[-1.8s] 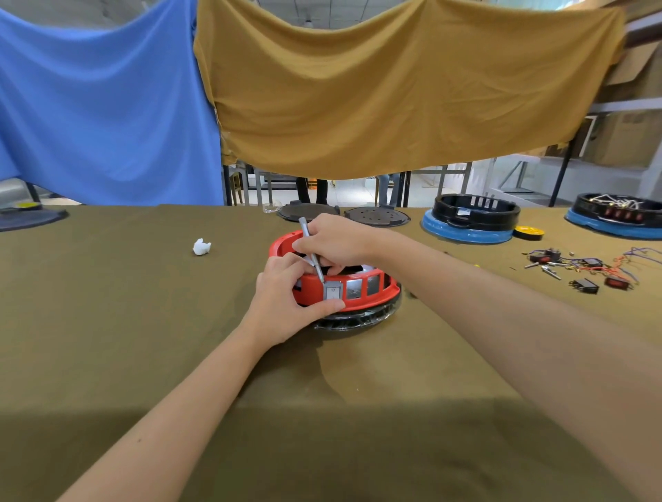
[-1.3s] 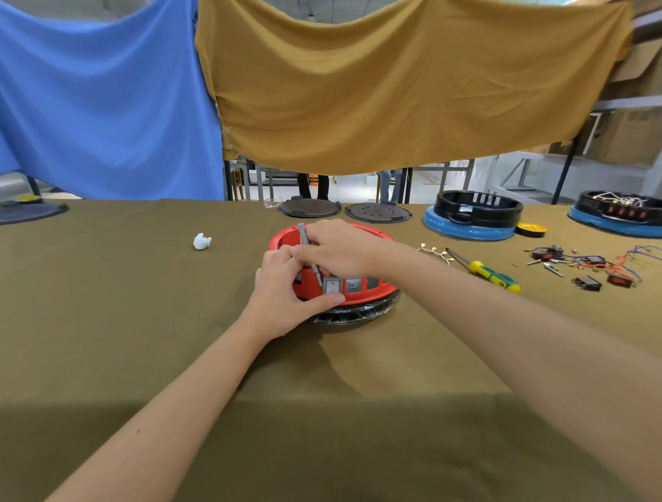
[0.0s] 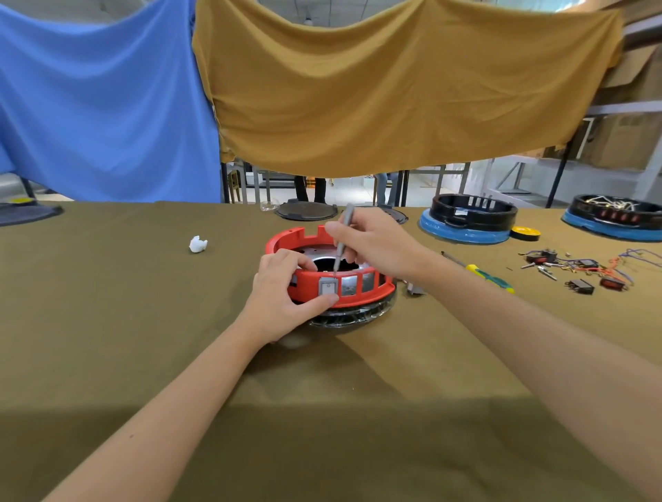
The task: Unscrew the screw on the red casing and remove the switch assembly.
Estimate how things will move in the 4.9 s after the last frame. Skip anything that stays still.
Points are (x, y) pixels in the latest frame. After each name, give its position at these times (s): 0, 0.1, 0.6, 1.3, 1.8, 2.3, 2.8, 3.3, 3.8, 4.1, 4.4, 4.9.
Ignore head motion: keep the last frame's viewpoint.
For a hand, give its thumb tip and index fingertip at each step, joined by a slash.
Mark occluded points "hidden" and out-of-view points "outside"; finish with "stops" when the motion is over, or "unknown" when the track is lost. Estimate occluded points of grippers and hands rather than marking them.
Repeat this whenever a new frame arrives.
thin gray pry tool: (342, 237) (358, 238) (352, 251) (349, 257) (345, 255) (345, 254) (331, 241) (317, 256) (316, 250) (319, 260) (317, 261) (393, 261)
small gray switch: (328, 287) (328, 287) (328, 287) (328, 287) (328, 287) (328, 287) (328, 287) (328, 287) (328, 287) (328, 287) (328, 287) (343, 288)
left hand: (334, 296)/(314, 273) (332, 295)/(315, 268) (337, 297)/(317, 282) (336, 298)/(315, 282) (336, 299)/(315, 283) (338, 299)/(316, 281) (339, 302)/(318, 264) (339, 299)/(325, 263) (339, 300)/(324, 261) (339, 299)/(321, 263) (339, 299)/(323, 261) (327, 290)/(317, 276)
right hand: (327, 221)/(335, 243) (341, 226)/(349, 246) (339, 244)/(342, 255) (335, 251)/(339, 263) (329, 245)/(339, 263) (331, 243)/(338, 264) (319, 234)/(322, 249) (300, 251)/(319, 264) (299, 245)/(319, 257) (300, 252)/(324, 264) (296, 252)/(322, 265) (384, 263)/(382, 264)

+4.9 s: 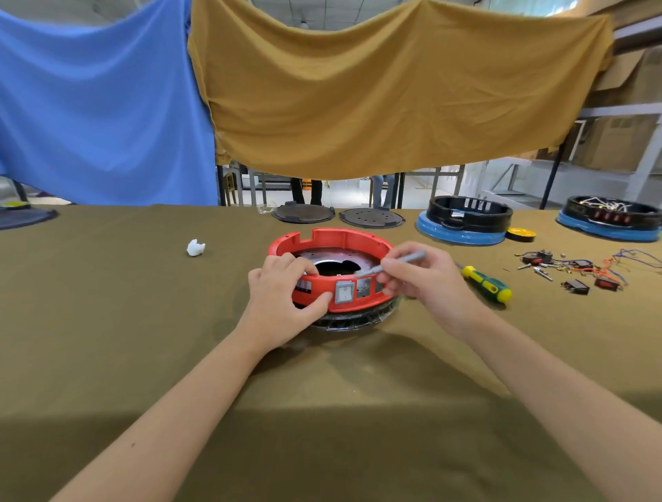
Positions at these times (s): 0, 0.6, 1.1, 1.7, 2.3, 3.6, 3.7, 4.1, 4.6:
red round casing with metal chassis: (333, 279) (299, 278) (292, 288) (289, 290) (286, 289) (282, 290) (282, 291) (284, 291) (278, 291)
thin gray pry tool: (392, 264) (405, 288) (395, 295) (381, 295) (367, 295) (366, 280) (364, 283) hidden hidden
small gray switch: (344, 292) (360, 279) (366, 274) (355, 270) stops
left hand: (327, 293)/(317, 279) (343, 281)/(339, 275) (355, 284)/(357, 280) (357, 286)/(358, 282) (351, 287)/(348, 289) (346, 292)/(345, 293) (345, 291)/(343, 292) (354, 286)/(346, 290) (345, 294)/(349, 289)
right hand: (383, 265)/(381, 267) (405, 286)/(395, 285) (386, 290)/(373, 282) (379, 311)/(369, 311) (361, 303)/(374, 313) (376, 275)/(387, 289) (376, 276)/(388, 290) (361, 312)/(358, 300) (371, 296)/(372, 291)

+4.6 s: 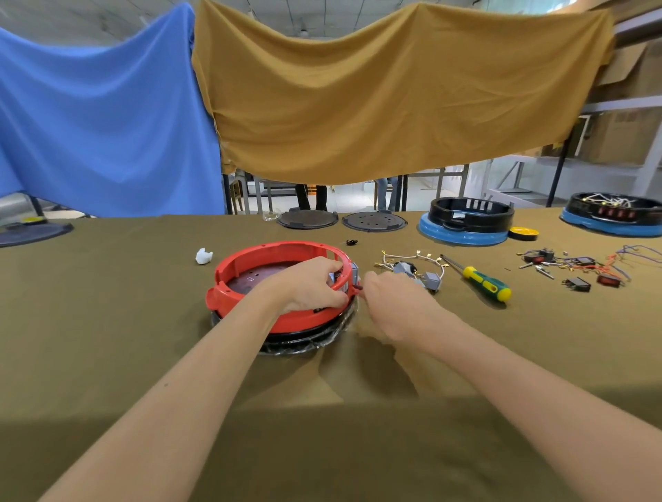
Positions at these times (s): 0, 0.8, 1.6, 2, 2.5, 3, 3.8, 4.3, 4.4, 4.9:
red round casing with metal chassis: (282, 296) (281, 296) (280, 295) (282, 296) (283, 295) (287, 295) (300, 282) stops
thin gray pry tool: hidden hidden hidden (365, 280) (386, 249) (371, 258) (454, 244) (395, 287) stops
small gray switch: (355, 274) (355, 274) (355, 274) (355, 274) (355, 273) (362, 271) (431, 281) hidden hidden hidden
left hand: (347, 297)/(350, 292) (343, 299)/(350, 270) (346, 301)/(354, 271) (342, 301)/(349, 262) (344, 304)/(356, 266) (344, 304)/(353, 258) (343, 276)/(331, 280) (336, 276)/(316, 287) (334, 275)/(315, 286) (254, 256)/(231, 252)
right hand: (371, 298)/(372, 294) (375, 301)/(367, 294) (362, 302)/(356, 301) (364, 274)/(380, 279) (356, 276)/(367, 267) (363, 272)/(369, 275) (438, 247)/(439, 262) (392, 285)/(384, 278) (386, 285)/(381, 282) (401, 273)/(397, 273)

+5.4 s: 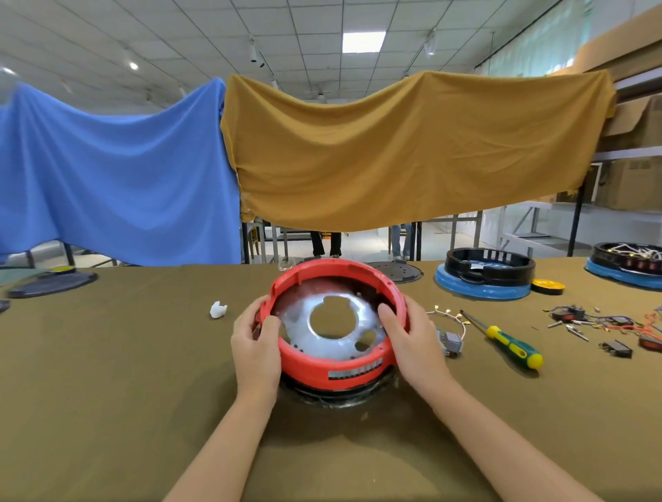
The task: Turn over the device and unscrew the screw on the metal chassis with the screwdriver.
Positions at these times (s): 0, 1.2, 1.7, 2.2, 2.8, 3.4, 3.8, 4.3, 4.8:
red round casing with metal chassis: (333, 329) (350, 326) (351, 321) (349, 321) (355, 321) (351, 318) (347, 313) (347, 332) (345, 359)
left hand: (274, 319)/(275, 297) (280, 316)/(279, 289) (292, 329)/(280, 286) (282, 330)/(279, 280) (292, 347)/(290, 286) (319, 385)/(277, 321) (297, 352)/(276, 322) (279, 352)/(274, 324) (280, 342)/(278, 343)
right hand: (382, 304)/(380, 296) (439, 287)/(413, 280) (415, 323)/(426, 281) (414, 323)/(424, 285) (415, 351)/(424, 279) (416, 343)/(434, 279) (404, 350)/(427, 296) (418, 331)/(429, 334) (511, 344)/(514, 337)

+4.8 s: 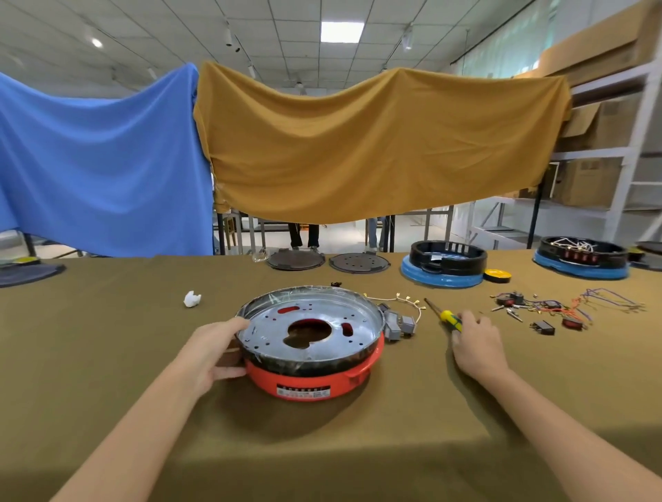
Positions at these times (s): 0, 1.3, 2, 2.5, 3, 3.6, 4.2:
red round casing with metal chassis: (311, 341) (317, 352) (333, 353) (333, 353) (335, 357) (330, 349) (328, 350)
green and yellow screwdriver: (450, 319) (335, 259) (307, 242) (305, 244) (299, 243) (278, 244) (283, 246)
left hand: (251, 326)/(250, 327) (265, 303)/(278, 297) (266, 317)/(293, 303) (260, 314)/(286, 297) (268, 316)/(278, 285) (259, 325)/(284, 295) (262, 325)/(283, 298)
right hand: (456, 325)/(460, 318) (352, 229)/(353, 242) (308, 211)/(314, 219) (307, 213)/(313, 221) (293, 217)/(303, 220) (268, 228)/(270, 219) (268, 227)/(285, 224)

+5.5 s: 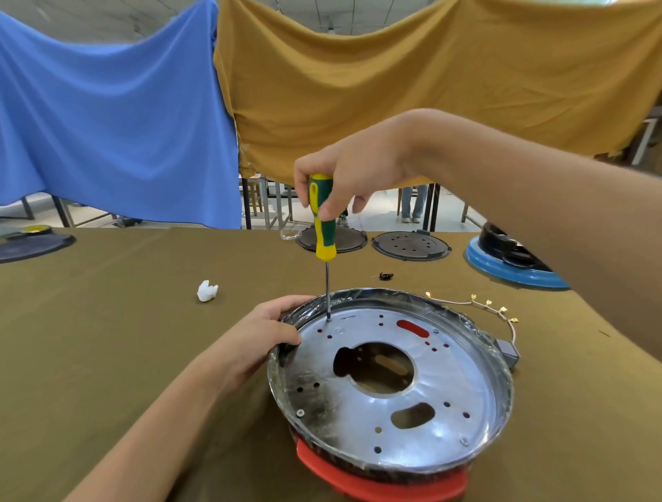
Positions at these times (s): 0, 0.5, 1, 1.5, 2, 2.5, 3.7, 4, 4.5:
green and yellow screwdriver: (325, 238) (325, 238) (335, 237) (338, 237) (344, 237) (342, 238) (349, 237) (341, 234) (329, 237)
right hand: (318, 213)/(311, 204) (311, 207)/(318, 204) (313, 203)/(333, 200) (310, 196)/(348, 195) (312, 191)/(362, 193) (305, 189)/(358, 191) (325, 192)/(361, 191) (323, 210)/(330, 199) (320, 210)/(303, 210)

